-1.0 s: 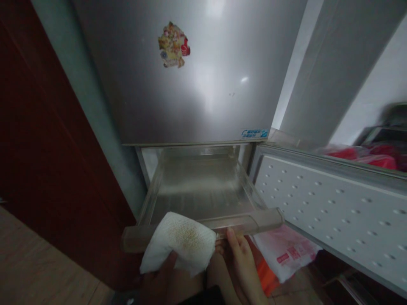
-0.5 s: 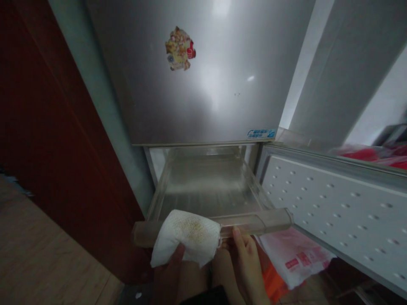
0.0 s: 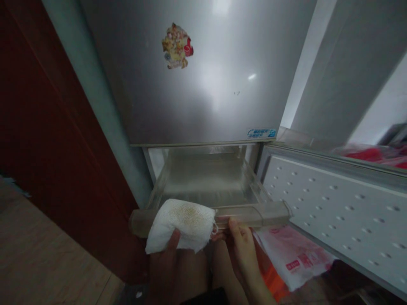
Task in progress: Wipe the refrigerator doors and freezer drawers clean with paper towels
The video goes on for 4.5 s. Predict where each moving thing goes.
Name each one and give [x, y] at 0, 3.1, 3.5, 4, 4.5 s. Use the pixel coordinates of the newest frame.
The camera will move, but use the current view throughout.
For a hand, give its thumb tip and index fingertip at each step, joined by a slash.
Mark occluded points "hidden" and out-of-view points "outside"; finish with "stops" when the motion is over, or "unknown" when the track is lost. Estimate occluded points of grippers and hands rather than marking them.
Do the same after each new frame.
white paper towel: hidden [278, 180] [236, 167] [166, 171] [193, 173]
clear plastic freezer drawer: [207, 191] [206, 169] [206, 169] [208, 168] [210, 167]
right hand: [227, 217]/[215, 221] [269, 190]/[275, 171] [230, 180]/[222, 160] [156, 180]/[154, 164] [188, 179]/[177, 167]

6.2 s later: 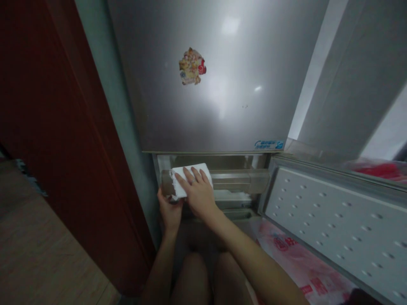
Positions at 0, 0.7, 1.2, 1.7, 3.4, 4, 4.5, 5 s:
white paper towel: [191, 180] [258, 176] [183, 180] [192, 179] [184, 182] [263, 177] [199, 182] [186, 181]
right hand: [185, 187]/[176, 174] [255, 189]/[244, 170] [172, 188]/[168, 171] [185, 187]/[176, 172] [178, 189]/[169, 176] [260, 190]/[250, 168] [192, 189]/[184, 173] [178, 189]/[170, 176]

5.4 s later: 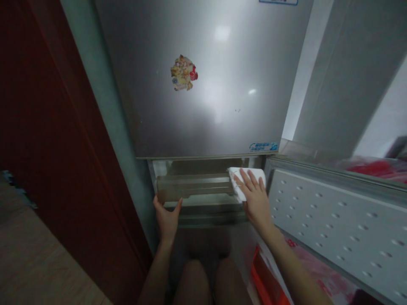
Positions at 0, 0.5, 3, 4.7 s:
white paper towel: [247, 183] [240, 186] [183, 186] [188, 189]
right hand: [250, 197]/[233, 176] [238, 199]/[225, 176] [175, 194]/[167, 181] [184, 199]/[172, 186]

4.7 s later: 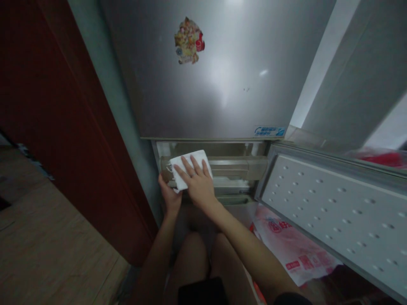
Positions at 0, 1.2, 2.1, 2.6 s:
white paper towel: [191, 169] [170, 169] [259, 174] [213, 176]
right hand: [187, 178]/[176, 165] [163, 177]/[156, 164] [247, 182]/[251, 167] [206, 184]/[202, 169]

